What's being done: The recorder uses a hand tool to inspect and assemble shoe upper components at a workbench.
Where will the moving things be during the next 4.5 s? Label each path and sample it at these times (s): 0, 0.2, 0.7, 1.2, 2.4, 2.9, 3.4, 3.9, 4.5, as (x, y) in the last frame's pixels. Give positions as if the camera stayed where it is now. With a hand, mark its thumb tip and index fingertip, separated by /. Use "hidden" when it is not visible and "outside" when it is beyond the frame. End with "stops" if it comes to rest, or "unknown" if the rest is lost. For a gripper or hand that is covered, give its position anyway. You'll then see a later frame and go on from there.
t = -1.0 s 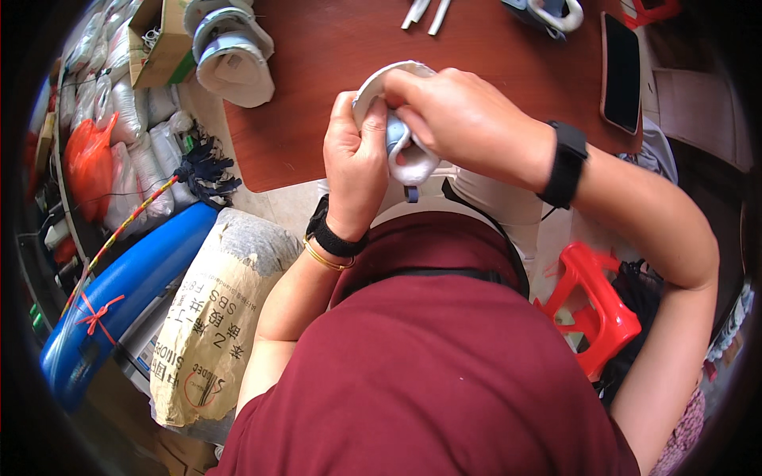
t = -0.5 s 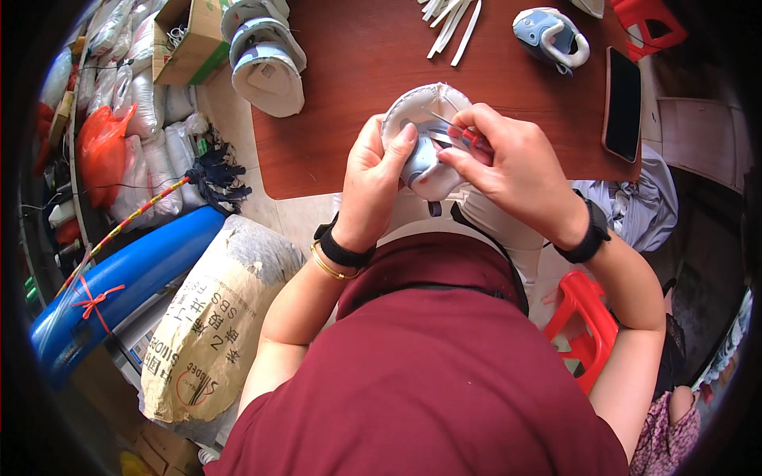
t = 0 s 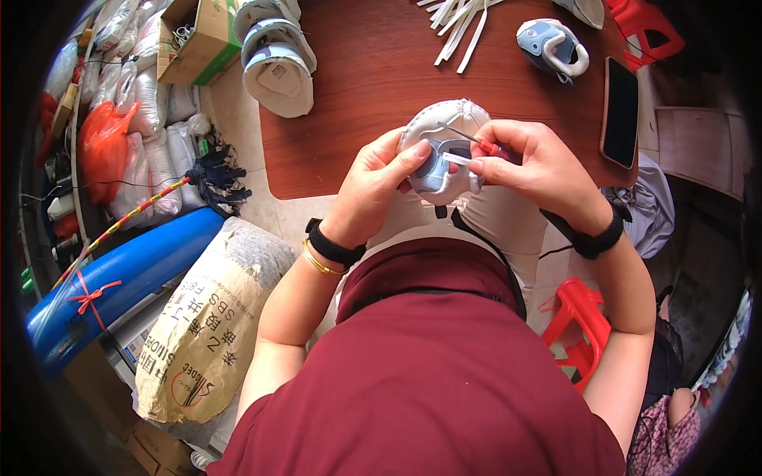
white and blue shoe upper: (442, 151) (442, 152) (437, 152) (439, 151) (437, 157) (429, 152) (427, 154) (425, 156) (431, 151)
red-handled awl tool: (479, 143) (476, 141) (472, 140) (455, 156) (455, 151) (444, 150) hidden hidden hidden
white lace strip: (458, 159) (456, 158) (449, 154) (445, 151) hidden hidden hidden hidden hidden
left hand: (420, 144)/(435, 130) (424, 147)/(439, 133) (432, 154)/(435, 127) (431, 146)/(433, 123) (425, 146)/(434, 135) (415, 143)/(422, 131) (412, 133)/(417, 131) (409, 134)/(413, 131) (422, 144)/(425, 124)
right hand: (471, 164)/(479, 166) (472, 162)/(481, 160) (466, 158)/(470, 151) (485, 179)/(462, 156) (464, 162)/(456, 151) (452, 167)/(438, 149) (435, 160)/(425, 145) (429, 147)/(414, 140) (470, 169)/(468, 158)

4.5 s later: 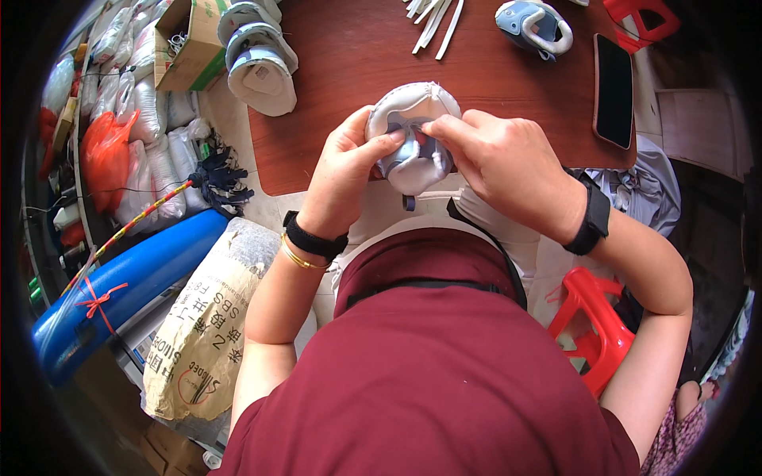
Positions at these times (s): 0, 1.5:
left hand: (402, 130)/(406, 111) (406, 128)/(424, 114)
right hand: (452, 153)/(450, 141) (469, 137)/(446, 135)

